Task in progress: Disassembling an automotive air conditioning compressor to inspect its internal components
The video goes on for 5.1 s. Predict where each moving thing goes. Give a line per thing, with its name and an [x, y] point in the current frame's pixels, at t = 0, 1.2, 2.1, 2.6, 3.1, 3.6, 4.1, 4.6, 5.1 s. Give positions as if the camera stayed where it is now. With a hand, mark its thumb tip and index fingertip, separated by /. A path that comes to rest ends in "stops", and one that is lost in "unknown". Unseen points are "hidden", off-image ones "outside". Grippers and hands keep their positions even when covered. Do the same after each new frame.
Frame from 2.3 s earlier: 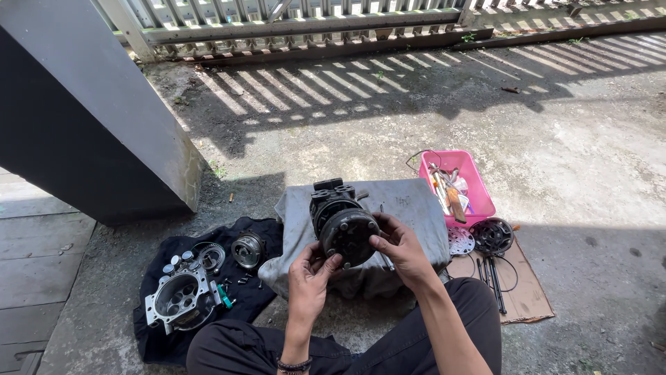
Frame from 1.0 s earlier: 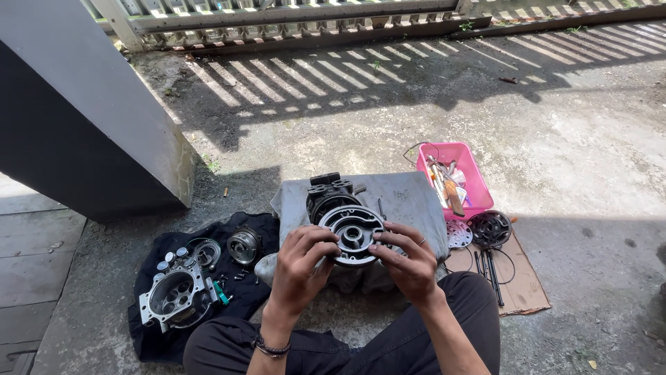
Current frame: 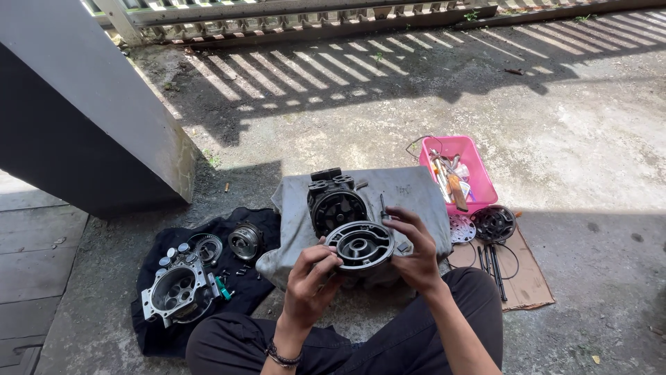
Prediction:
round compressor end cover: [359, 246] [348, 248] [341, 222] stops
left hand: [345, 275]/[342, 261] [339, 268]/[327, 253] [327, 231]/[313, 226] stops
right hand: [377, 252]/[381, 222] [373, 254]/[368, 234] [356, 226]/[365, 212] [355, 226]/[366, 211] [354, 223]/[364, 211] stops

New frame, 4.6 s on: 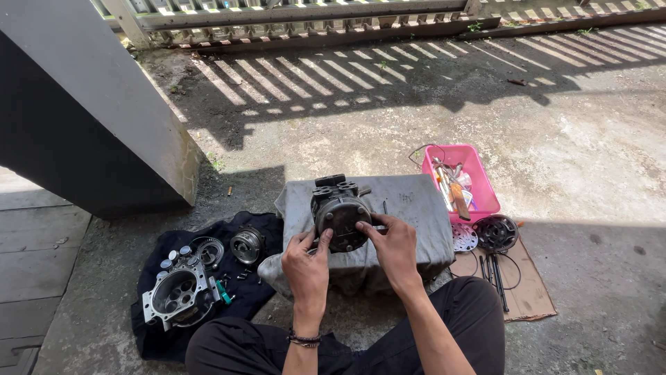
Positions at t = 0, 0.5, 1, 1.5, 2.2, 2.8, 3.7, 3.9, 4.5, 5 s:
L-shaped socket wrench: [373, 217] [373, 217] [373, 217] [373, 217] [373, 217] [373, 217] [377, 231] [378, 234] [379, 234] [387, 247]
left hand: [331, 233]/[316, 229] [331, 233]/[316, 229] [332, 233]/[316, 229] [332, 232]/[316, 229] [331, 232]/[314, 228] [332, 232]/[315, 228] [344, 231]/[318, 222] [345, 232]/[318, 222] [348, 229]/[316, 220] [362, 221]/[323, 190]
right hand: [359, 226]/[372, 216] [358, 226]/[373, 216] [360, 225]/[371, 217] [359, 225]/[373, 215] [359, 225]/[371, 215] [359, 227]/[371, 216] [389, 264]/[396, 256] [394, 269]/[397, 259] [392, 259]/[396, 259] [399, 287]/[392, 288]

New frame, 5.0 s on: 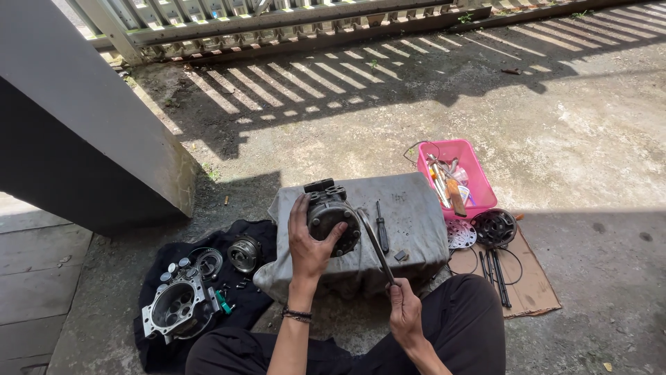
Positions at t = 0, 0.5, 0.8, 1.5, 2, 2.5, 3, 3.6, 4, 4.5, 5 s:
L-shaped socket wrench: [378, 248] [373, 245] [371, 245] [350, 252] [344, 255] [352, 266] [348, 276] [352, 278] [361, 284] stops
left hand: [348, 225]/[308, 196] [349, 225]/[318, 201] [348, 226]/[319, 201] [341, 241]/[315, 206] [341, 239]/[315, 208] [318, 246]/[309, 210] [326, 259]/[307, 218] [326, 259]/[307, 218] [327, 259]/[308, 219] [330, 231]/[318, 199] [334, 229]/[322, 202]
right hand: [393, 287]/[386, 288] [393, 290]/[387, 293] [389, 289]/[385, 291] [373, 286]/[370, 286] [368, 288]/[367, 288] [375, 298]/[374, 303] [373, 304]/[373, 307] [376, 306]/[373, 299] [380, 316]/[378, 306] [375, 310]/[376, 303] [376, 308]/[374, 300]

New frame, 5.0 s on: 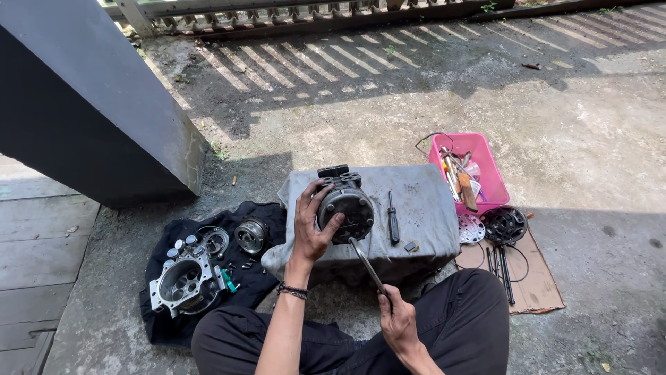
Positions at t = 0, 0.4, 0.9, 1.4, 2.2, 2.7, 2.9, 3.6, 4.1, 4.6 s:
L-shaped socket wrench: [370, 270] [390, 259] [385, 253] [401, 257] [385, 235] [413, 208] [419, 201] [410, 207] [411, 200] [375, 236]
left hand: [345, 215]/[334, 188] [346, 216]/[334, 189] [346, 215]/[334, 188] [343, 216]/[333, 190] [355, 208]/[341, 190] [353, 216]/[311, 184] [348, 220]/[315, 188] [346, 221]/[319, 187] [348, 221]/[322, 187] [338, 227]/[318, 188]
right hand: [381, 297]/[380, 289] [393, 288]/[391, 282] [390, 282]/[390, 275] [401, 286]/[395, 282] [388, 263]/[386, 259] [419, 233]/[415, 230] [427, 221]/[426, 219] [421, 225]/[422, 221] [420, 226]/[417, 223] [393, 258]/[394, 249]

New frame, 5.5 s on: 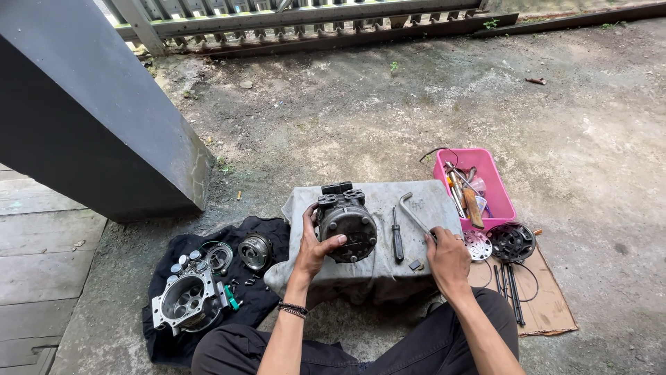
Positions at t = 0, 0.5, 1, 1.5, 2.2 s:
round compressor end cover: [348, 234] [348, 234] [349, 234] [358, 259] [358, 249]
metal compressor body: [341, 204] [342, 202] [342, 204] [352, 220] [354, 214]
left hand: [351, 237]/[321, 201] [352, 236]/[321, 200] [352, 237]/[320, 204] [360, 275]/[329, 210] [348, 255]/[339, 198]
right hand: [427, 236]/[431, 234] [377, 211]/[373, 194] [376, 239]/[368, 199] [372, 274]/[361, 191] [375, 259]/[370, 188]

